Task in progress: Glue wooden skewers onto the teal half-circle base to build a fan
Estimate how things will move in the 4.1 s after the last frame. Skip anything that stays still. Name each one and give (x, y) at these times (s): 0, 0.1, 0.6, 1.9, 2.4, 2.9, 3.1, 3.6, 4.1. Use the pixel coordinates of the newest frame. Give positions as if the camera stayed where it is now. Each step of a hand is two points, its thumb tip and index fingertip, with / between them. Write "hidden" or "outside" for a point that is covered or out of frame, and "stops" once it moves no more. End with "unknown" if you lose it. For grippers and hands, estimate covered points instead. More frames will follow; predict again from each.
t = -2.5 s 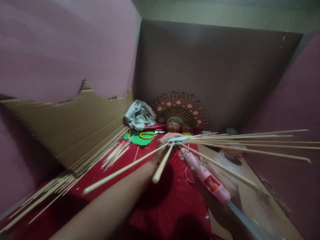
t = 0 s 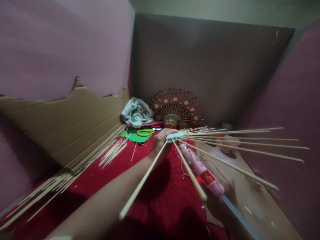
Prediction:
teal half-circle fan base with wooden skewers: (177, 135) (176, 135) (176, 135) hidden (169, 130) (164, 119) (165, 120) (170, 124) (174, 127)
pink hot glue gun: (202, 171) (201, 172) (200, 170) (204, 172) (214, 173) (237, 166) (244, 169) (262, 179) (262, 179)
right hand: (199, 173)/(195, 175) (200, 173)/(196, 177) (203, 173)/(201, 184) (201, 168)/(199, 176) (207, 170)/(204, 175) (236, 172)/(237, 171) (245, 176)/(245, 174) (212, 161)/(205, 153) (200, 144)/(196, 149)

